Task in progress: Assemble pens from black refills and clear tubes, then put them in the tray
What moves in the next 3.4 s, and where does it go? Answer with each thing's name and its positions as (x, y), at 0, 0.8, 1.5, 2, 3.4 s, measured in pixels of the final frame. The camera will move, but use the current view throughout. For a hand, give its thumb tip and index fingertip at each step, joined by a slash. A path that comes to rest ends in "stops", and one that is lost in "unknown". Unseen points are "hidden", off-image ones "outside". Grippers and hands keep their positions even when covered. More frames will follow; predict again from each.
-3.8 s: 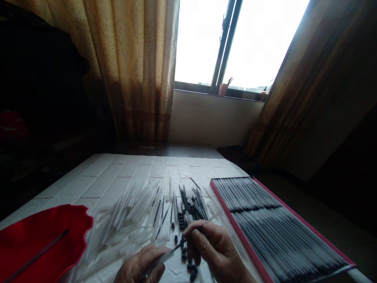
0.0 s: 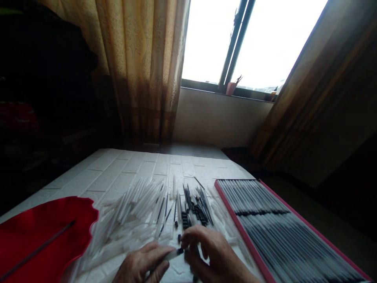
small black pen end cap: (180, 252) (180, 259) stops
right hand: (189, 252)/(182, 248) (182, 255)/(191, 270) (191, 261)/(190, 265) (187, 261)/(191, 265) (190, 264)/(187, 266)

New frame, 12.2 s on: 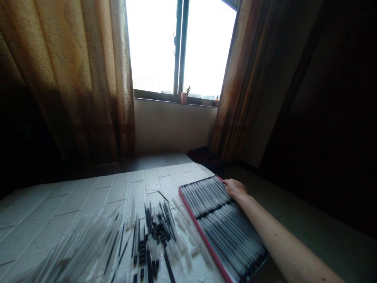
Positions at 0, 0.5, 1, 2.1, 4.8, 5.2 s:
clear pen tube: hidden hidden hidden (114, 270) outside outside
black pen refill: hidden hidden hidden hidden (159, 257) (150, 279)
right hand: (222, 186)/(224, 183) (212, 182)/(209, 182) (136, 245)/(134, 251) (115, 281)/(110, 281) (161, 263)/(156, 255) (172, 253)/(165, 259)

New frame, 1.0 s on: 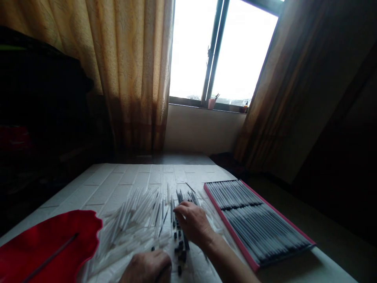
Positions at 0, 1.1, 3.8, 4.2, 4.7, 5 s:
clear pen tube: hidden (170, 218) (166, 244) (166, 245) (169, 248) (169, 247)
black pen refill: hidden hidden (199, 217) (195, 226) (187, 234) hidden
left hand: (164, 267)/(165, 277) (164, 267)/(165, 277) (163, 252)/(169, 241) (162, 258)/(167, 242) (164, 257)/(172, 244) (162, 260)/(170, 245)
right hand: (178, 212)/(175, 217) (171, 224)/(169, 223) (202, 220)/(197, 217) (211, 214)/(204, 219) (196, 225)/(187, 231) (185, 244)/(176, 241)

